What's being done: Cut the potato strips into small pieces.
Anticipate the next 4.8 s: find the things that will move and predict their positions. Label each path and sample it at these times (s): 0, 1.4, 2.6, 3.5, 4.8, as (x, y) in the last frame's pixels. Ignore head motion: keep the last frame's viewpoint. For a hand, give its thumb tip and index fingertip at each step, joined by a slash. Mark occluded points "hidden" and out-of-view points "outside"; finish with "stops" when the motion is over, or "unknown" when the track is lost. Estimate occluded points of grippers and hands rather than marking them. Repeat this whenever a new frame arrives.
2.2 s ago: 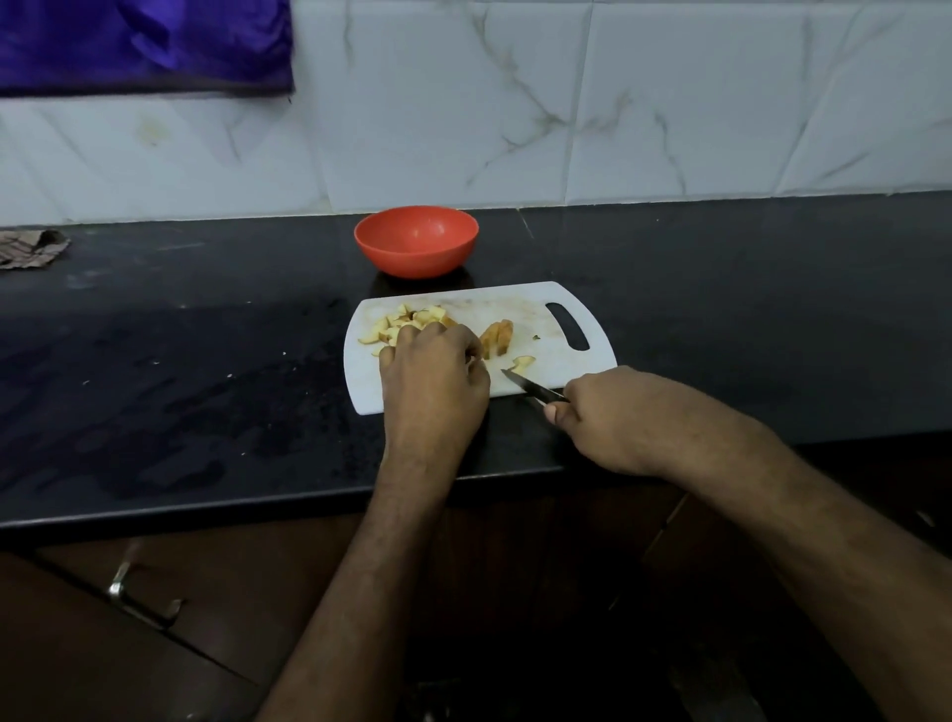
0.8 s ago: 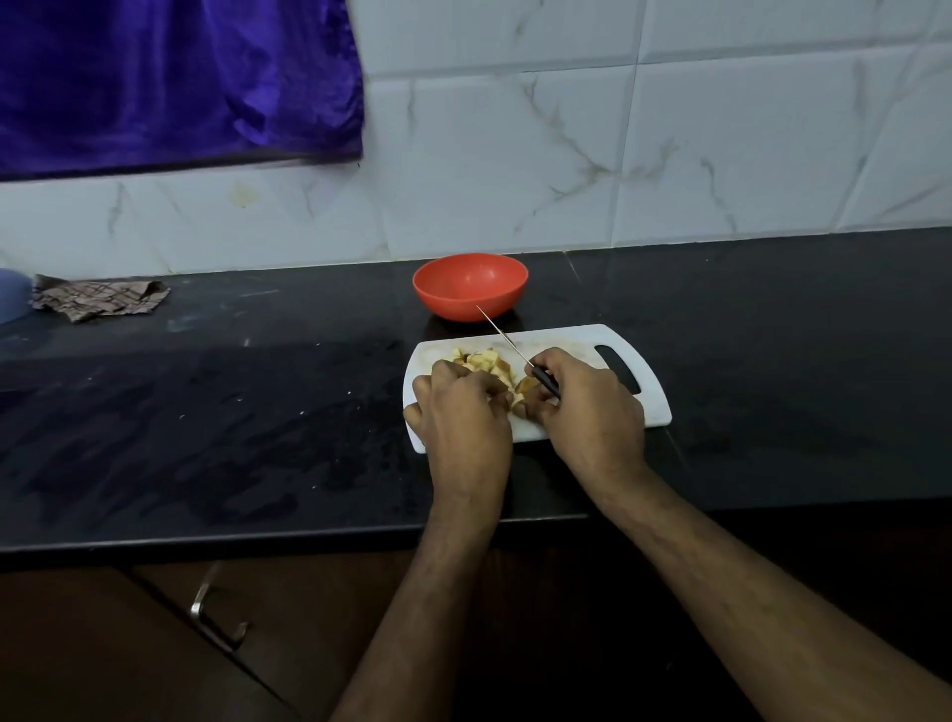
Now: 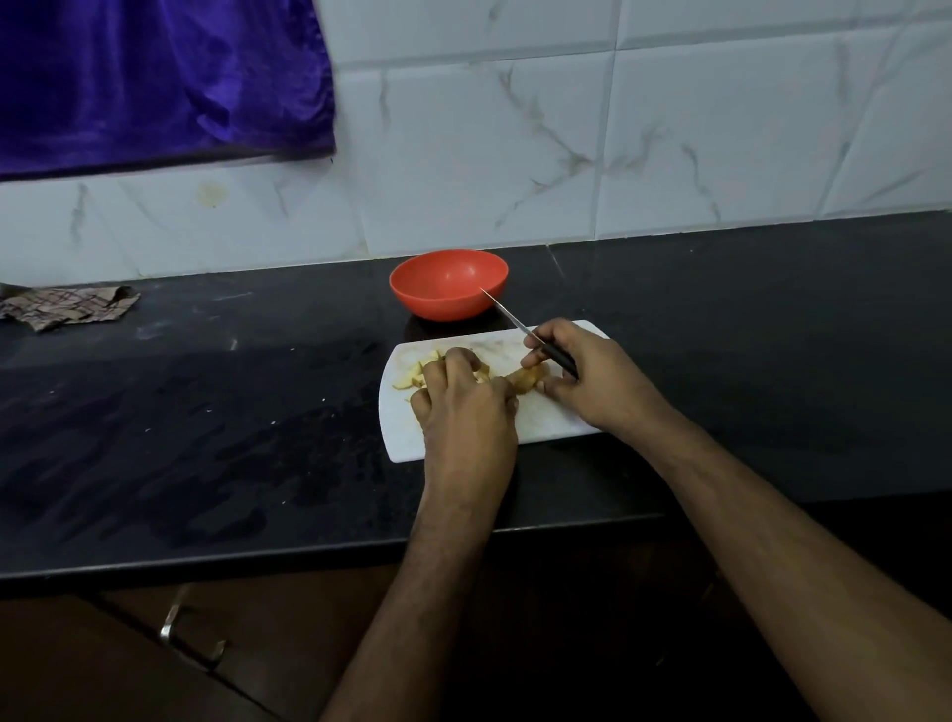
black-handled knife: (534, 336) (569, 338) (577, 411) (583, 411) (598, 434)
pale potato strip: (522, 380) (546, 394) (555, 404) (558, 405) (565, 404)
left hand: (508, 390)/(506, 392) (543, 389)/(531, 376) (558, 394)/(548, 378) (560, 393)/(550, 383) (566, 397)/(551, 387)
right hand: (545, 383)/(529, 348) (563, 369)/(568, 354) (592, 419)/(613, 454) (588, 420)/(612, 445) (607, 456)/(621, 463)

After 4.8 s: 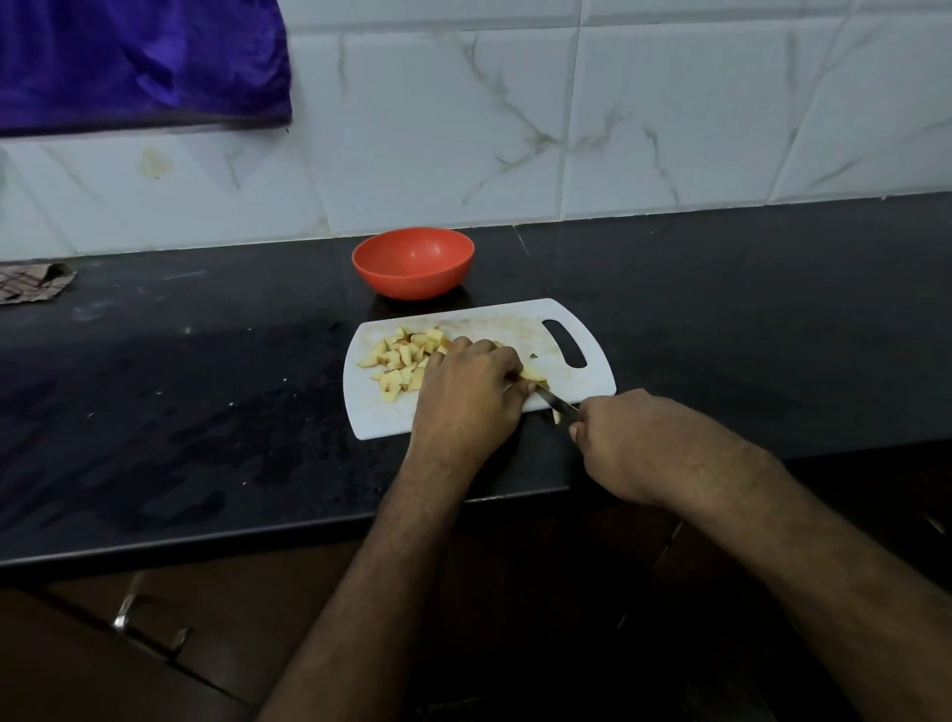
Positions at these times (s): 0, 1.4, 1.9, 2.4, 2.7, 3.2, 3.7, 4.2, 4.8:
black-handled knife: (562, 406) (557, 388) (528, 378) (525, 373) (531, 379) (535, 384) (547, 358) (571, 353) (565, 334)
pale potato strip: (531, 378) (519, 371) (507, 368) (510, 368) (518, 367) stops
left hand: (532, 371)/(517, 362) (517, 372)/(509, 356) (515, 373)/(505, 357) (513, 372)/(504, 357) (515, 372)/(503, 361) (497, 372)/(489, 347) (475, 367)/(476, 351) (510, 364)/(509, 350) (550, 383)/(530, 372)
right hand: (571, 427)/(584, 434) (551, 398)/(580, 418) (541, 397)/(548, 398) (537, 394)/(544, 391) (550, 399)/(556, 396) (543, 399)/(554, 406) (543, 363)/(560, 378) (556, 407)/(575, 388) (554, 363)/(566, 361)

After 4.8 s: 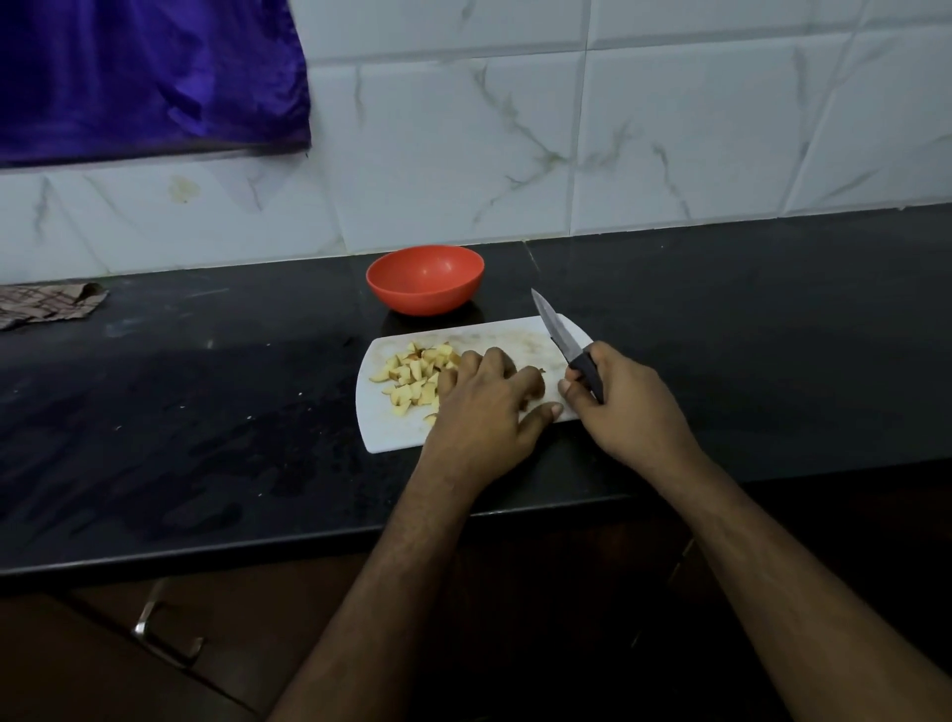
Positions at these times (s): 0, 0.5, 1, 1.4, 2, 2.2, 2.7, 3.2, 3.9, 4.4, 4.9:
black-handled knife: (571, 350) (578, 362) (557, 400) (556, 385) (557, 409) (554, 409) (556, 412) (541, 410) (537, 411) (558, 362) (513, 363)
left hand: (557, 398)/(538, 387) (514, 381)/(516, 370) (520, 379)/(520, 364) (519, 379)/(519, 367) (522, 378)/(521, 365) (521, 380)/(520, 368) (520, 381)/(510, 368) (510, 386)/(507, 371) (502, 386)/(501, 377) (512, 392)/(492, 361) (503, 393)/(495, 384)
right hand: (561, 378)/(572, 376) (582, 382)/(580, 375) (556, 407)/(587, 433) (562, 393)/(586, 425) (565, 419)/(580, 423) (564, 424)/(574, 423) (567, 420)/(581, 430) (548, 415)/(568, 434) (552, 419)/(563, 428) (556, 376)/(575, 393) (521, 397)/(531, 385)

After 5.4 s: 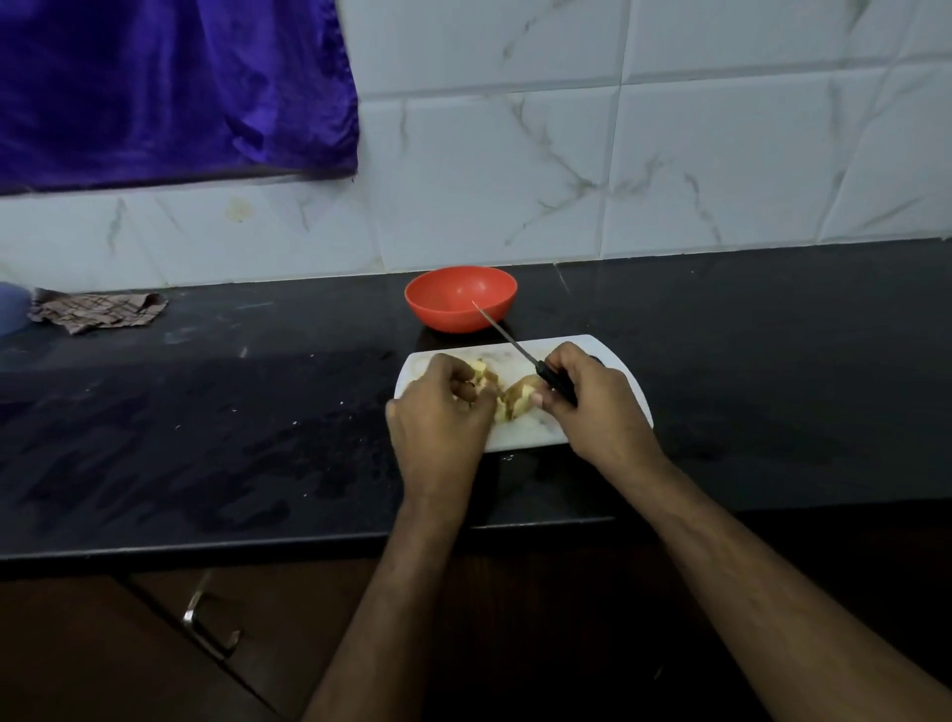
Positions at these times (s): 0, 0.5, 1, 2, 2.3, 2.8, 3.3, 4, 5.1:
black-handled knife: (533, 362) (496, 323) (524, 374) (599, 423) (583, 423) (577, 422) (586, 429) (567, 422) (553, 375)
pale potato strip: (524, 400) (517, 406) (521, 407) (558, 405) (554, 405) (562, 404) (548, 407) (550, 410) hidden
left hand: (496, 391)/(477, 383) (464, 382)/(460, 385) (481, 391)/(473, 392) (555, 397)/(546, 392) (549, 398)/(547, 389) (552, 395)/(547, 391) (555, 404)/(538, 387) (536, 399)/(538, 396) (529, 397)/(529, 387)
right hand: (533, 395)/(547, 385) (506, 357)/(504, 352) (528, 416)/(531, 389) (601, 425)/(616, 461) (592, 426)/(601, 454) (591, 432)/(595, 448) (592, 432)/(605, 457) (573, 424)/(583, 443) (550, 410)/(542, 390)

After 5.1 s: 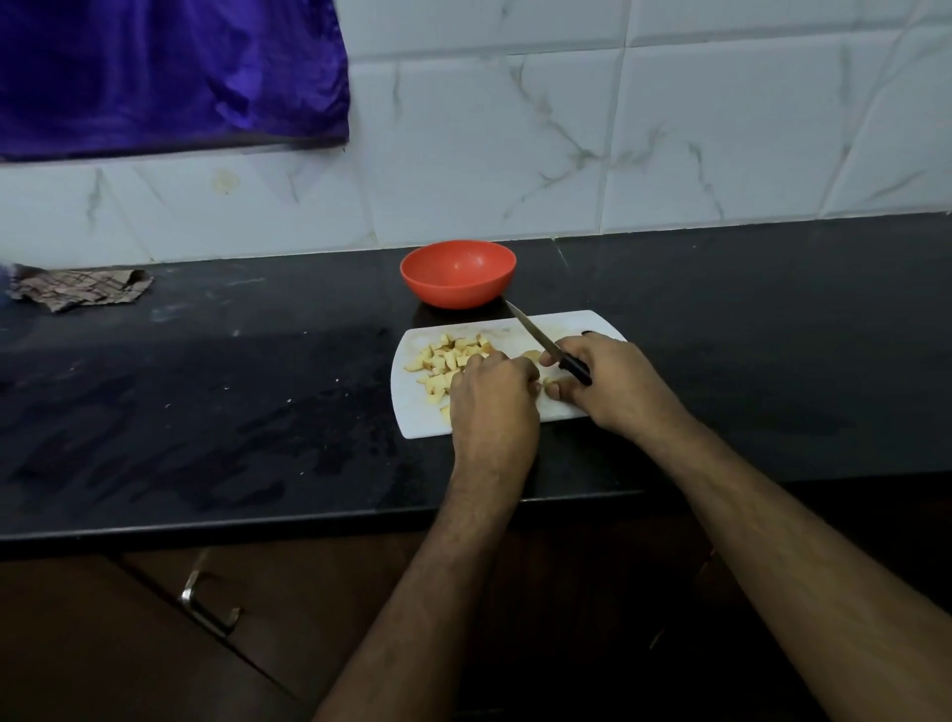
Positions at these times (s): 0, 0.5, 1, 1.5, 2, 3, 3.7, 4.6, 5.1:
black-handled knife: (555, 350) (501, 318) (528, 305) (554, 324) (576, 305) (597, 348) (590, 384) (575, 382) (572, 379)
potato slice with brown skin: (533, 357) (526, 361) (520, 365) (543, 369) (553, 361) (555, 382) stops
left hand: (530, 373)/(530, 362) (441, 351)/(448, 343) (446, 353)/(457, 340) (544, 372)/(531, 362) (538, 363)/(531, 353) (546, 369)/(538, 341) (567, 387)/(546, 365) stops
right hand: (551, 386)/(544, 366) (508, 360)/(496, 347) (537, 343)/(515, 324) (566, 363)/(547, 348) (577, 342)/(566, 328) (600, 376)/(586, 370) (592, 394)/(595, 404) stops

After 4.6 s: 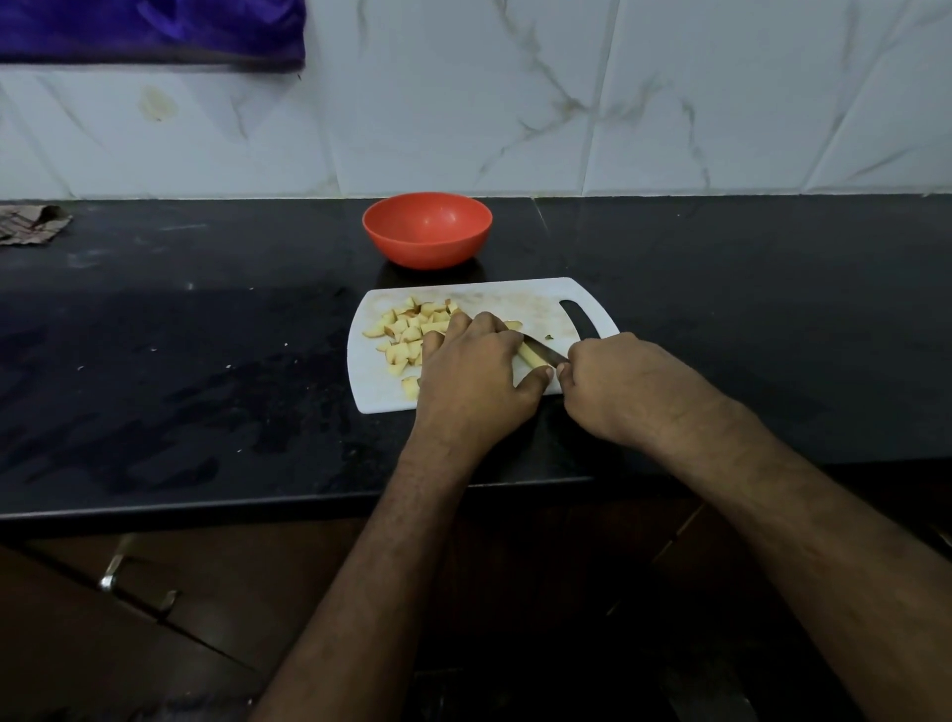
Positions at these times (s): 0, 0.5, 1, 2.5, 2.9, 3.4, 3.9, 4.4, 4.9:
black-handled knife: (552, 356) (549, 353) (581, 386) (543, 298) (588, 328) (577, 375) (571, 378) (582, 382) (548, 386)
left hand: (549, 361)/(519, 335) (549, 362)/(521, 336) (547, 362)/(522, 326) (533, 349)/(525, 334) (534, 351)/(522, 346) (537, 356)/(532, 343) (533, 350)/(529, 343) (532, 358)/(513, 335) (514, 359)/(510, 352)
right hand: (559, 363)/(577, 372) (561, 369)/(573, 374) (590, 400)/(606, 415) (550, 332)/(544, 320) (572, 347)/(585, 363) (580, 378)/(613, 413) (578, 384)/(601, 403) (587, 391)/(616, 427) (558, 392)/(586, 421)

